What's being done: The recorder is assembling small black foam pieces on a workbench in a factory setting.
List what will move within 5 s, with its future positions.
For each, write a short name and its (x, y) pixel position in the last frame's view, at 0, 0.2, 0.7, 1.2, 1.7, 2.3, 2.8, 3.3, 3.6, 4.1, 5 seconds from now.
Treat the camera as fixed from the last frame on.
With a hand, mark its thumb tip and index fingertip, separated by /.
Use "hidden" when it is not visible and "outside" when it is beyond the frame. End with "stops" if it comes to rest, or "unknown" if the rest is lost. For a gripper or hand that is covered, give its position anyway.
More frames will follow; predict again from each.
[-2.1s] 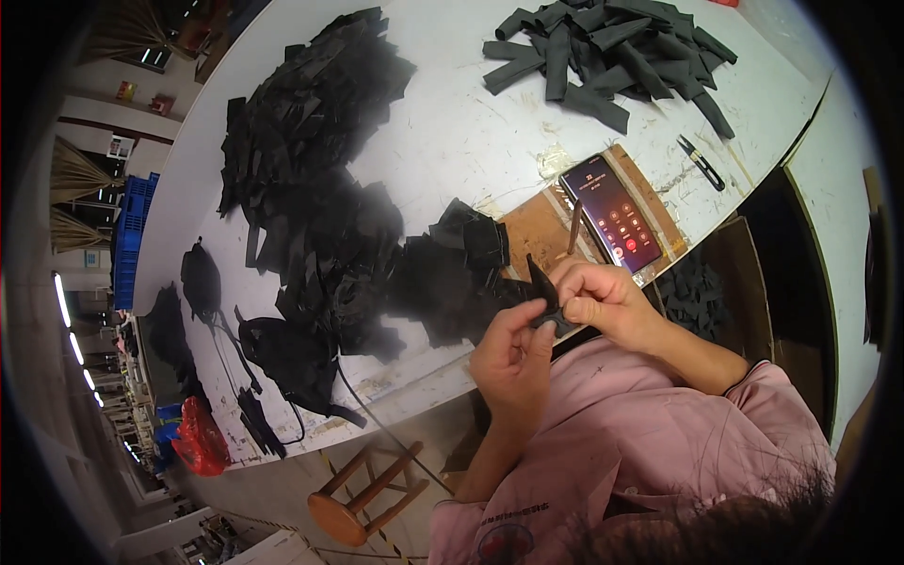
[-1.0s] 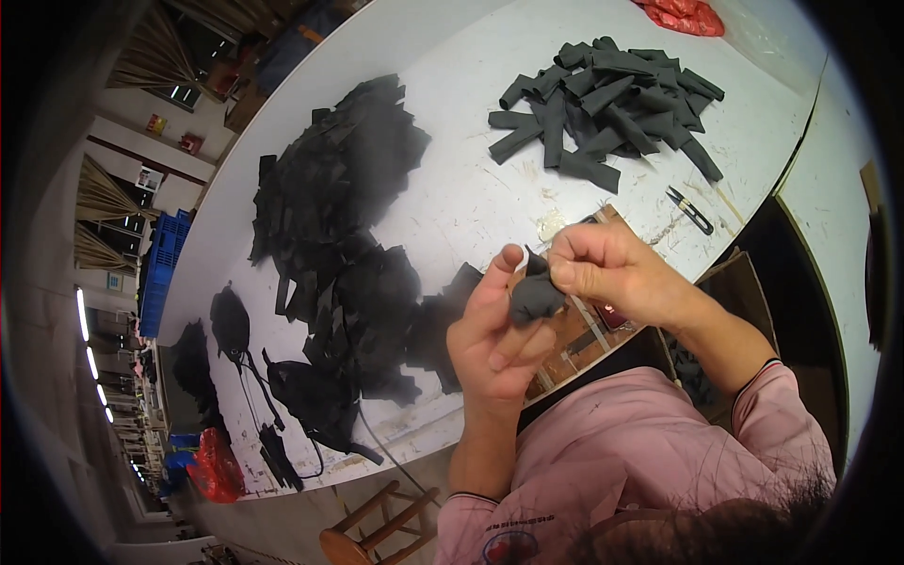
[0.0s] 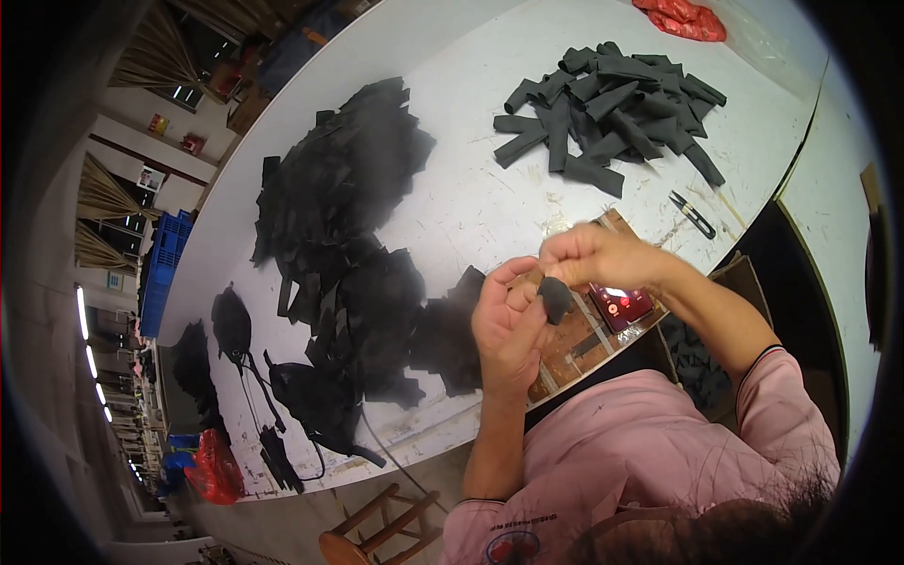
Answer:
small black fabric sleeve: (554, 298) (556, 295) (545, 299) (548, 299) (564, 294) (548, 297) (549, 300) (709, 114) stops
left hand: (539, 303)/(526, 266) (535, 300)/(534, 274) (544, 293)/(531, 269) (544, 292)/(546, 278) (571, 285)/(571, 265) (522, 288)/(525, 274) (532, 297)/(535, 287) (470, 350)/(461, 340) (481, 328)/(460, 323) (478, 322)/(466, 324) (453, 349)/(460, 342)
right hand: (549, 274)/(559, 290) (560, 285)/(567, 298) (560, 277)/(563, 288) (568, 313)/(573, 292) (566, 311)/(578, 304) (560, 312)/(582, 301) (556, 318)/(580, 305) (642, 264)/(631, 294) (583, 359)/(597, 375) (564, 370)/(587, 381) (551, 380)/(574, 385)

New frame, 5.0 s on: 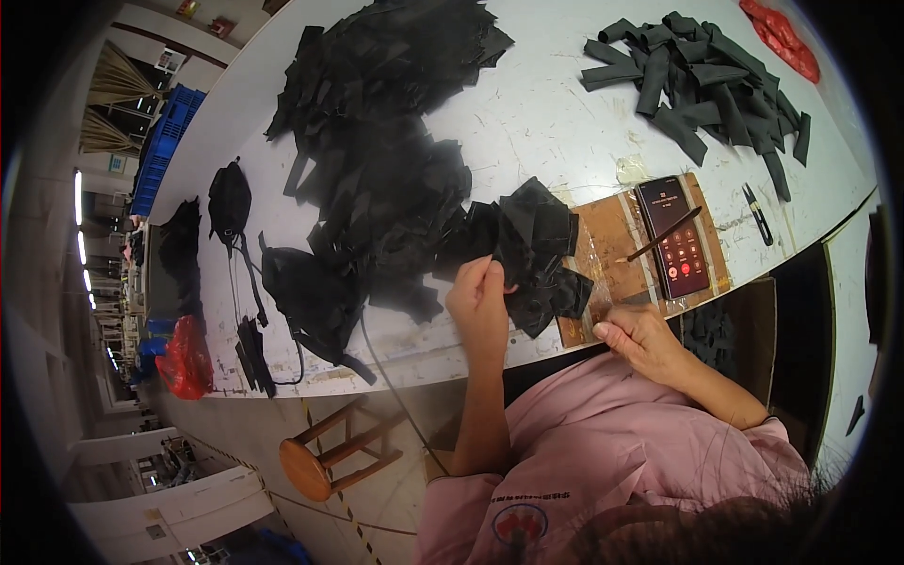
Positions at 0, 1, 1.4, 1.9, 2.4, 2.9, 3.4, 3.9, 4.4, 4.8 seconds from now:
small black fabric sleeve: hidden (613, 351) (608, 362) (578, 303) (582, 309) (592, 311) (631, 323) (658, 229) (642, 232) (659, 231)
left hand: (495, 265)/(503, 258) (575, 333)/(585, 329) (577, 351)/(583, 346) (579, 331)/(578, 321) (574, 322)/(568, 300) (574, 315)/(571, 300) (626, 325)/(623, 301) (625, 199)/(635, 182) (620, 225)/(627, 206) (651, 238)/(660, 211)
right hand: (600, 329)/(618, 341) (608, 329)/(613, 331) (598, 340)/(604, 339) (593, 334)/(598, 316) (595, 306)/(593, 298) (607, 305)/(607, 311) (647, 307)/(649, 310) (679, 205)/(676, 230) (651, 219)/(651, 241) (660, 225)/(655, 228)

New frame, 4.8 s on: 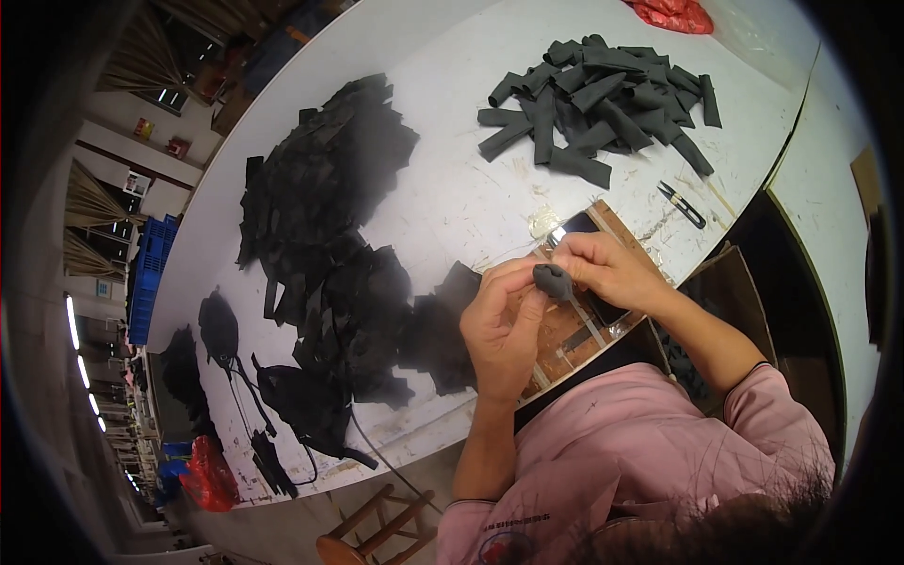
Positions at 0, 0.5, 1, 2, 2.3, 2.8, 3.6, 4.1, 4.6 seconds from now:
small black fabric sleeve: (552, 281) (526, 283) (557, 284) hidden hidden hidden hidden hidden hidden
left hand: (541, 293)/(540, 268) (543, 284)/(541, 267) (553, 276)/(546, 255) (489, 339)/(472, 332) (497, 313)/(480, 304) (467, 377)/(462, 361) (488, 347)/(477, 338) (494, 345)/(482, 335) (469, 358)/(466, 353)
right hand: (554, 274)/(557, 276) (553, 300)/(569, 284) (559, 298)/(571, 291) (589, 292)/(595, 310) (566, 364)/(587, 367) (555, 369)/(576, 371) (547, 384)/(567, 385) (546, 389)/(564, 386) (538, 381)/(552, 377)

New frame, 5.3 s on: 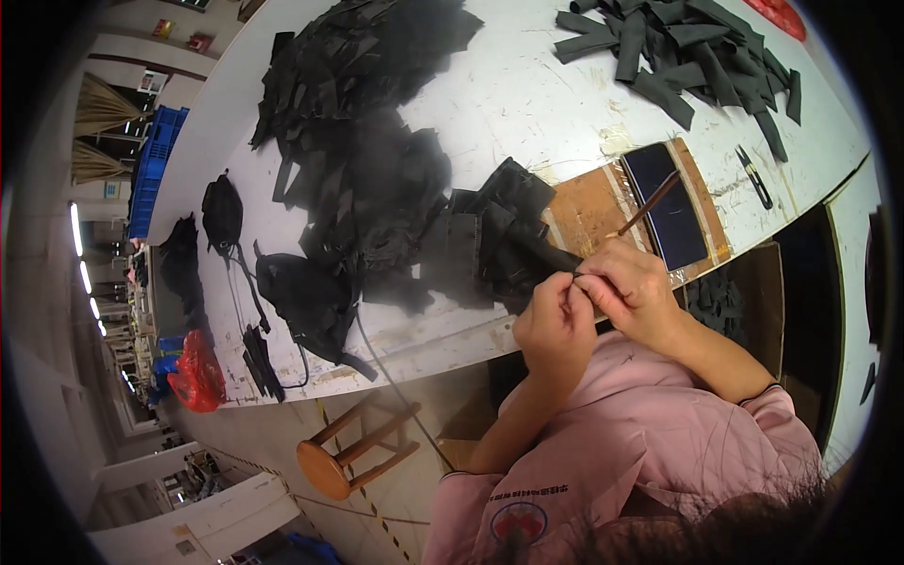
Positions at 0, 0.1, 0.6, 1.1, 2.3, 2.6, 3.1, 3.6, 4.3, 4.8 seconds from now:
small black fabric sleeve: (548, 254) (559, 254) (562, 243) (577, 243) (586, 271) (606, 313) (592, 292) (619, 390) (620, 192) (614, 181)
left hand: (577, 284)/(570, 279) (562, 281)/(555, 274) (571, 279)/(553, 256) (563, 280)/(552, 264) (579, 304)/(565, 271) (601, 345)/(601, 278) (581, 295)/(570, 287) (608, 380)/(641, 333) (597, 177)/(606, 141) (577, 156)/(595, 131)
right hand: (582, 289)/(583, 275) (585, 285)/(584, 273) (595, 277)/(591, 265) (585, 287)/(593, 272) (602, 275)/(607, 287) (617, 298)/(614, 308) (608, 285)/(614, 290) (642, 332)/(640, 336) (646, 162)/(647, 193) (638, 164)/(642, 196)

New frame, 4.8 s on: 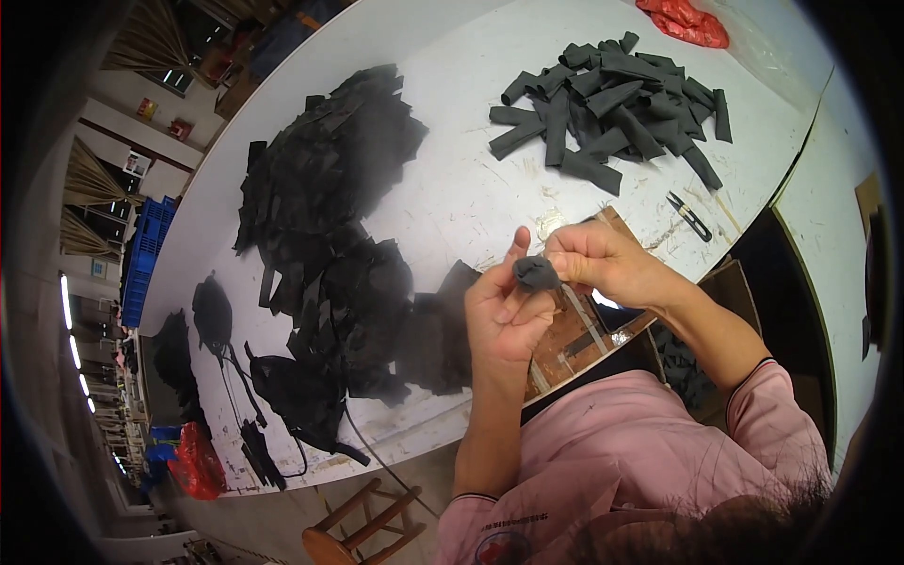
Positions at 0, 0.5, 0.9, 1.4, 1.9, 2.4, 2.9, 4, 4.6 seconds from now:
small black fabric sleeve: (535, 274) (534, 262) (546, 279) (527, 275) (581, 283) (540, 298) (563, 285) stops
left hand: (505, 257)/(518, 232) (503, 260)/(516, 235) (513, 276)/(521, 250) (495, 270)/(505, 248) (548, 298)/(537, 269) (515, 296)/(524, 282) (544, 296)/(543, 283) (587, 292)/(581, 283) (569, 290)/(566, 272)
right hand: (549, 258)/(560, 281) (546, 253)/(563, 280) (554, 262)/(565, 282) (540, 264)/(552, 279) (559, 266)/(565, 280) (548, 278)/(562, 285) (573, 281)/(565, 257) (563, 305)/(569, 297) (565, 310)/(574, 299)

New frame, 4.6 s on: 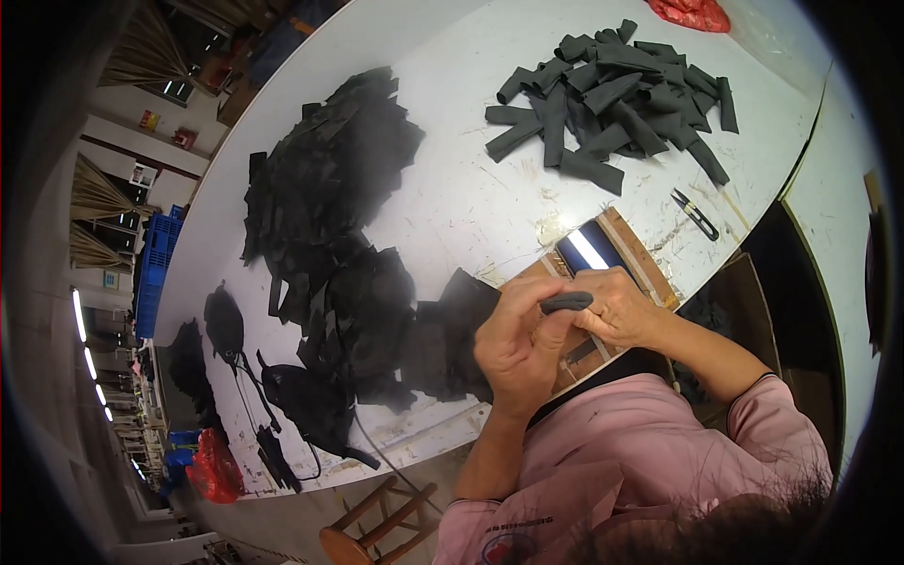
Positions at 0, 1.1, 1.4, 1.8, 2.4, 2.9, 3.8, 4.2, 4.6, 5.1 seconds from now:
small black fabric sleeve: hidden hidden hidden hidden (490, 362) (488, 343) (501, 368) stops
left hand: (564, 306)/(560, 288) (524, 303)/(521, 293) (479, 354)/(466, 343) (486, 357)/(470, 347) (469, 355)/(464, 362) (473, 360)/(470, 362) (481, 380)/(484, 381) stops
right hand: (565, 321)/(575, 309) (562, 319)/(581, 304) (607, 158)/(592, 172) (589, 335)/(584, 329) (514, 377)/(524, 374) (486, 325)/(491, 313) (535, 375)/(525, 369) stops

